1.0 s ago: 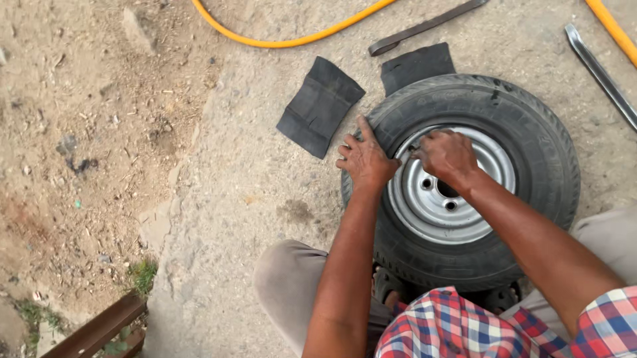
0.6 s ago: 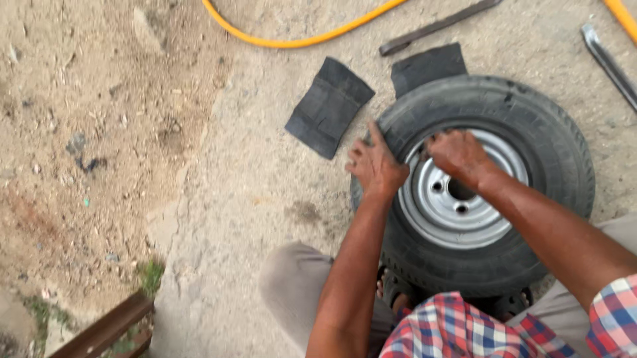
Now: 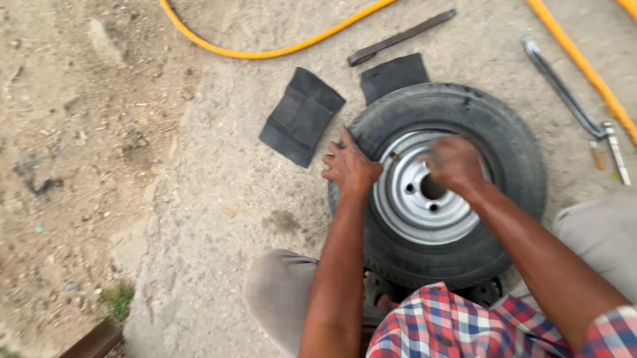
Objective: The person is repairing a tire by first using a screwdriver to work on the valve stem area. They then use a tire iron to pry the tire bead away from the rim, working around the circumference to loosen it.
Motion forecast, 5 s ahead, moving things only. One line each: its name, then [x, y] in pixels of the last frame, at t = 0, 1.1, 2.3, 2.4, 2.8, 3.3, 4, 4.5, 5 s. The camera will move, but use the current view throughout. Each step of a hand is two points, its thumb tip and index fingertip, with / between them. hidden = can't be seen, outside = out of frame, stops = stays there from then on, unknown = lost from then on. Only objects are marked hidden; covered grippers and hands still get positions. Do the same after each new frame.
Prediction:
black tire on silver rim: [436, 186] [436, 186] [436, 186] [436, 186] [436, 186] [436, 186] [436, 186] [436, 186] [424, 175]
small yellow-handled screwdriver: [596, 154] [596, 154] [596, 154] [623, 177] [535, 172] [415, 167] [400, 156] [393, 157] [381, 160]
left hand: [379, 169]/[337, 128] [492, 203]/[483, 159] [467, 212]/[463, 173] [469, 208]/[464, 171] [482, 205]/[473, 166] [346, 129]/[319, 125] [349, 130]/[332, 136] [348, 130]/[332, 136] [344, 128]/[331, 137]
right hand: [422, 158]/[431, 145] [538, 125]/[538, 133] [620, 183]/[629, 178] [584, 198]/[598, 184] [575, 170]/[582, 171] [413, 163]/[415, 162] [412, 155]/[415, 153] [404, 158]/[408, 153] [385, 168]/[396, 154]

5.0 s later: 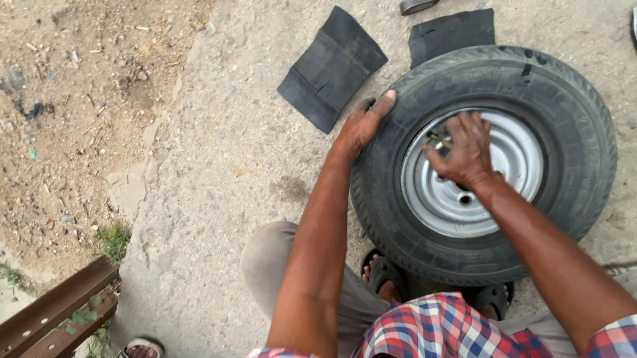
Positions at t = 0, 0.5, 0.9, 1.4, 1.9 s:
black tire on silver rim: [479, 168] [477, 156] [485, 157] [474, 163] [484, 173]
left hand: [393, 95]/[370, 102] [386, 99]/[363, 104] [392, 92]/[371, 96] [392, 95]/[370, 101] [393, 95]/[386, 85]

